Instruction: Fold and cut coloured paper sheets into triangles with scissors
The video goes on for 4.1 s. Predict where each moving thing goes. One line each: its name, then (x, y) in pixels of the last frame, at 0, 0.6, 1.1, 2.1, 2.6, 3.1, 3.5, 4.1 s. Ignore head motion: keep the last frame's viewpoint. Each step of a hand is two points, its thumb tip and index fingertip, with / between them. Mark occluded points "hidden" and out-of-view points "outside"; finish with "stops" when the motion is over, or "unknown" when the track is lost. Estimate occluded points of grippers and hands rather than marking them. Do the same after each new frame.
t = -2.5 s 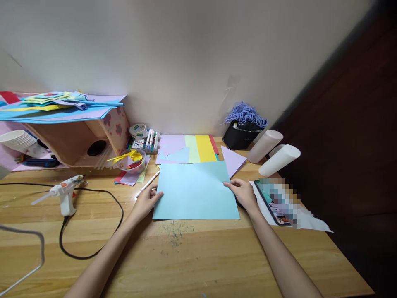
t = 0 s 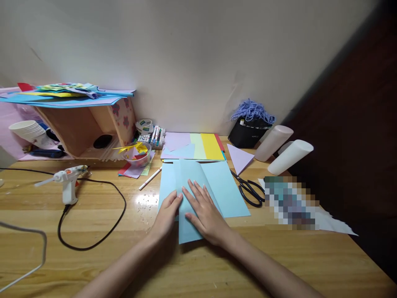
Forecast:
light blue paper sheet: (194, 199) (195, 202) (193, 210) (192, 209) (189, 208) (191, 209) (192, 210) (193, 212)
left hand: (183, 195)/(187, 195) (183, 195)/(186, 189) (181, 196)/(184, 191) (179, 194)/(182, 197) (176, 193)/(175, 202) (178, 194)/(176, 201) (178, 194)/(176, 201) (182, 196)/(179, 203)
right hand: (186, 215)/(183, 189) (213, 192)/(204, 189) (207, 199)/(201, 190) (206, 198)/(200, 191) (207, 195)/(205, 201) (211, 193)/(210, 195) (215, 188)/(214, 192) (221, 180)/(218, 188)

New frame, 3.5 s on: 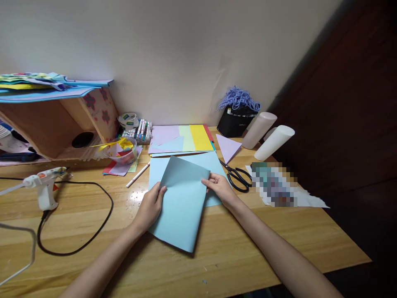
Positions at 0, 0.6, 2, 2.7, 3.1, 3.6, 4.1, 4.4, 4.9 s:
light blue paper sheet: (181, 202) (182, 204) (172, 180) (184, 165) (182, 169) (188, 175) (192, 179) (194, 183) (197, 187)
left hand: (166, 189)/(164, 195) (169, 190)/(168, 197) (178, 141)/(168, 146) (174, 168)/(170, 176) (170, 165)/(171, 171) (173, 170)/(173, 177) (178, 174)/(174, 182) (181, 177)/(179, 183) (183, 178)/(181, 185)
right hand: (202, 179)/(203, 182) (209, 170)/(206, 178) (197, 184)/(201, 192) (202, 177)/(205, 182) (196, 184)/(200, 188) (196, 185)/(199, 188) (202, 178)/(205, 185) (209, 171)/(213, 178) (217, 166)/(221, 174)

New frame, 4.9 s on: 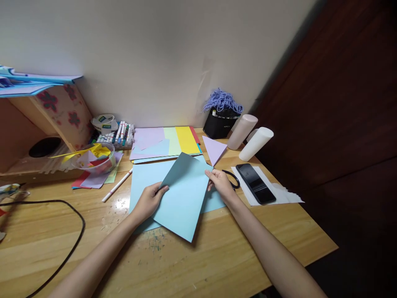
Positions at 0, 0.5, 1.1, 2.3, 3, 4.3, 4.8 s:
light blue paper sheet: (184, 195) (183, 195) (178, 183) (169, 174) (177, 178) (182, 188) (183, 193)
left hand: (168, 187)/(167, 195) (167, 187)/(164, 196) (164, 183)/(163, 189) (156, 179)/(158, 182) (161, 183)/(161, 189) (167, 187)/(161, 196) (169, 189)/(165, 198)
right hand: (204, 171)/(208, 180) (210, 167)/(209, 174) (190, 190)/(193, 195) (187, 194)/(194, 202) (187, 193)/(192, 205) (199, 177)/(205, 186) (205, 173)/(208, 179)

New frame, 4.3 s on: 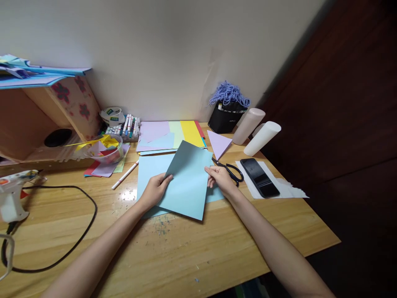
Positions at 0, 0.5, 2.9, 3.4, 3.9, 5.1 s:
light blue paper sheet: (186, 180) (187, 184) (160, 147) stops
light blue paper sheet: (155, 171) (155, 171) (188, 176) (174, 179) (168, 185) (185, 192)
left hand: (172, 177)/(166, 186) (174, 179)/(170, 188) (135, 152)/(159, 163) (157, 173)/(156, 173) (162, 169)/(162, 172) (177, 182)/(172, 176)
right hand: (203, 169)/(209, 177) (209, 165)/(212, 171) (220, 162)/(216, 161) (247, 155)/(211, 154) (180, 213)/(174, 184) (199, 179)/(194, 174)

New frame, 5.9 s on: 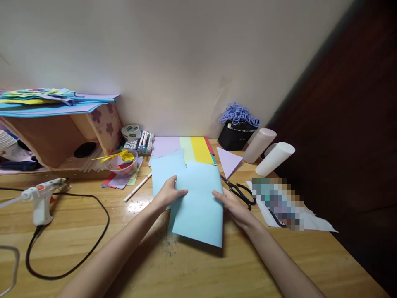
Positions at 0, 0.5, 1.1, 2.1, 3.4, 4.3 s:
left hand: (191, 191)/(187, 183) (188, 186)/(183, 184) (191, 185)/(192, 182) (197, 191)/(192, 179) (197, 186)/(199, 183) (191, 185)/(193, 187)
right hand: (213, 191)/(209, 184) (205, 200)/(208, 181) (213, 193)/(208, 191) (216, 187)/(213, 181) (215, 193)/(213, 189) (217, 189)/(216, 188)

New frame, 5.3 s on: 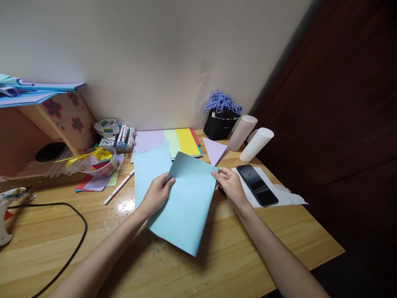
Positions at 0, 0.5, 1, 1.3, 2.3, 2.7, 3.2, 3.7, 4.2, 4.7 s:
light blue paper sheet: (185, 201) (182, 196) (185, 189) (185, 186) (181, 179) (182, 174) (184, 167) (181, 165) (182, 168) (191, 165)
left hand: (176, 179)/(177, 184) (174, 177)/(174, 183) (179, 185)/(176, 192) (178, 184)/(173, 192) (176, 180)/(175, 183) (173, 178)/(171, 181) (175, 177)/(174, 179) (173, 175)/(171, 179) (173, 176)/(170, 181) (172, 175)/(171, 178)
right hand: (213, 171)/(214, 177) (204, 178)/(201, 184) (203, 181)/(198, 185) (202, 180)/(199, 186) (198, 183)/(196, 190) (199, 183)/(197, 192) (199, 182)/(199, 188) (197, 186)/(196, 190) (197, 195)/(196, 195) (198, 183)/(201, 187)

